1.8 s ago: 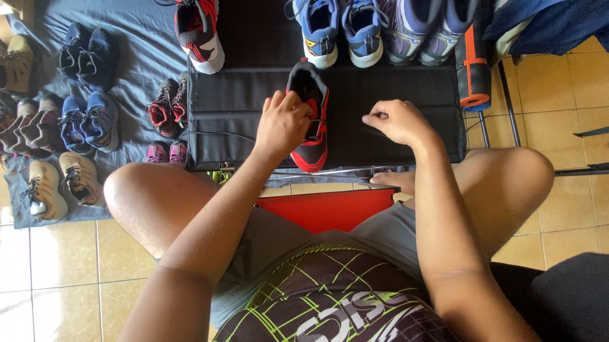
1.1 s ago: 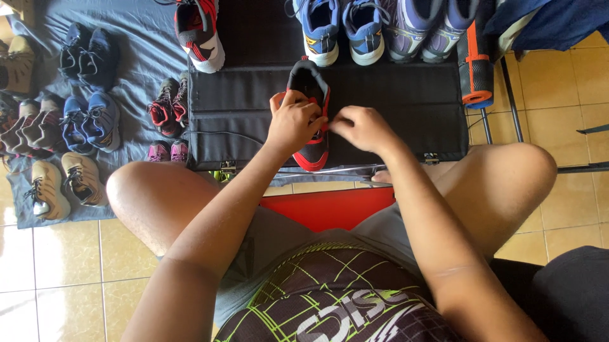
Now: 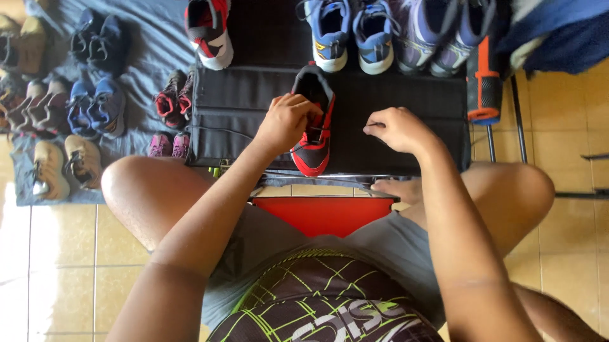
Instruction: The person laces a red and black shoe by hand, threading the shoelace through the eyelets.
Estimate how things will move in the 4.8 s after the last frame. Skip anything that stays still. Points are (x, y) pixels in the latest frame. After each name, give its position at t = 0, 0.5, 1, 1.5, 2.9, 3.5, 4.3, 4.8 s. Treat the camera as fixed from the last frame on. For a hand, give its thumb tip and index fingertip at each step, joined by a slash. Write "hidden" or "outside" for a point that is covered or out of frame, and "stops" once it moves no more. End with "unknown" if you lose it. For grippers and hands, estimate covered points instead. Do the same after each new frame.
left hand: (304, 117)/(314, 115) (317, 122)/(311, 119) (292, 119)/(304, 114) (311, 123)/(307, 116) (319, 120)/(322, 113) (316, 140)/(317, 130) (323, 122)/(322, 118) (325, 123)/(323, 118)
right hand: (369, 128)/(366, 130) (320, 144)/(322, 142) (322, 138)/(331, 135) (346, 120)/(346, 119) (341, 116)/(339, 113) (343, 136)/(342, 134) (340, 118)/(339, 115) (342, 116)/(337, 116)

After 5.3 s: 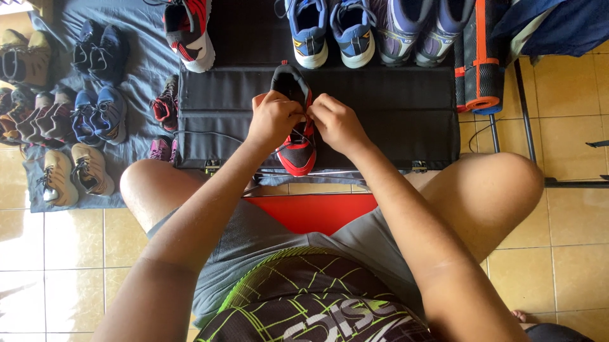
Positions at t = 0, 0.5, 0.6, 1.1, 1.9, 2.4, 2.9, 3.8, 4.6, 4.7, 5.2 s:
red and black shoe: (294, 120) (299, 115) (301, 117) (299, 123) (300, 119) (300, 122) (303, 122) (289, 110) (308, 107) stops
black shoelace: (299, 127) (287, 102) (281, 101) (286, 121) (292, 122) (297, 120) (305, 102) (289, 124) (276, 98) (293, 111) (310, 126)
left hand: (302, 118)/(299, 114) (225, 71)/(220, 78) (194, 78)/(192, 79) (262, 103)/(264, 96) (287, 106)/(285, 100) (290, 106)/(284, 92) (276, 107)/(297, 94) (265, 115)/(274, 118) (126, 29)/outside (164, 45)/(167, 25) (299, 133)/(300, 127)
right hand: (315, 112)/(310, 114) (328, 106)/(323, 104) (331, 104)/(326, 104) (310, 106)/(311, 103) (291, 108)/(296, 99) (299, 104)/(298, 101) (385, 24)/(381, 25) (298, 135)/(302, 133) (334, 134)/(334, 130) (324, 144)/(325, 143) (324, 132)/(334, 121)

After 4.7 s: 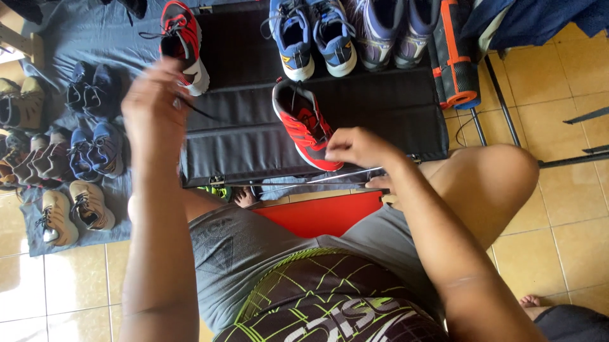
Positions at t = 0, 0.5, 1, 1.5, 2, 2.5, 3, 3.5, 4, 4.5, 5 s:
black shoelace: (295, 129) (310, 142) (306, 143) (306, 144) (308, 144) (305, 142) (305, 142) (315, 134) (310, 142) (327, 128) (304, 138)
left hand: (171, 81)/(172, 62) (300, 150)/(300, 144) (298, 147)/(294, 146) (298, 153)/(293, 156) (302, 148)/(295, 149) (309, 154)/(302, 146) (312, 161)/(296, 140) (315, 157)/(295, 138) (314, 162)/(295, 128) (308, 156)/(294, 126) (318, 166)/(290, 119)
right hand: (327, 157)/(328, 156) (324, 146)/(332, 134) (315, 145)/(314, 143) (310, 145)/(305, 142) (309, 144)/(303, 142) (309, 146)/(302, 143) (307, 148)/(303, 147) (339, 116)/(333, 115) (316, 149)/(325, 137) (374, 94)/(374, 100) (313, 144)/(313, 142)

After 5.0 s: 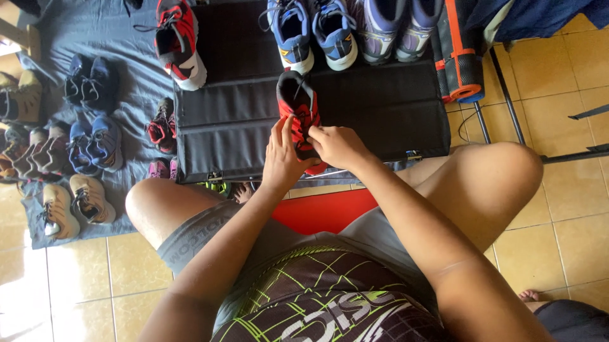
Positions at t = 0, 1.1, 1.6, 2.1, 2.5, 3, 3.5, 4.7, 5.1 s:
red and black shoe: (301, 122) (305, 119) (309, 120) (310, 120) (310, 121) (308, 123) (317, 123) (310, 123) (310, 124)
black shoelace: (304, 135) (313, 128) (317, 128) (319, 126) (318, 126) (311, 127) (288, 117) (299, 128) (302, 126)
left hand: (319, 164)/(291, 115) (306, 130)/(303, 129) (314, 129)/(312, 126) (316, 131)/(312, 127) (315, 130)/(312, 128) (307, 128)/(305, 128) (187, 96)/(178, 95) (283, 122)/(287, 115) (295, 119)/(291, 117)
right hand: (314, 142)/(314, 140) (330, 124)/(323, 114) (325, 124)/(323, 123) (323, 121)/(325, 121) (325, 121)/(325, 125) (326, 130)/(317, 117) (355, 117)/(340, 116) (306, 128)/(307, 119) (310, 124)/(304, 119)

